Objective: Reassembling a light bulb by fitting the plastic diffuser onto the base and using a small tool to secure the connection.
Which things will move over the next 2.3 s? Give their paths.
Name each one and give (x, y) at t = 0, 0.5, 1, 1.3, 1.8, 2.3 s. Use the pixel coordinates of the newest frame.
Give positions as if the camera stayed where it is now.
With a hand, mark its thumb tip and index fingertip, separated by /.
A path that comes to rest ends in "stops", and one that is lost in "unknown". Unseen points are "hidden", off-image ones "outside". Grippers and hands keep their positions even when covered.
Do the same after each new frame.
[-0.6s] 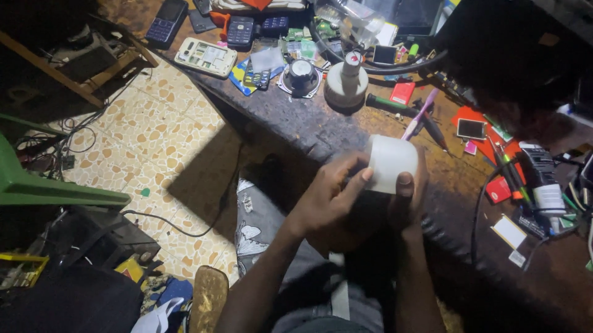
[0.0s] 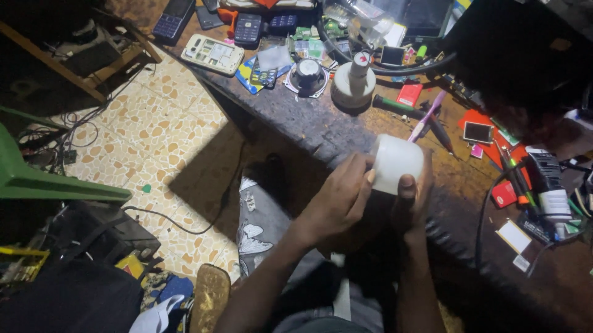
right hand: (406, 182)/(400, 152) (403, 178)/(397, 152) (404, 183)/(397, 156) (416, 182)/(401, 151) (419, 182)/(402, 147) (410, 178)/(400, 150)

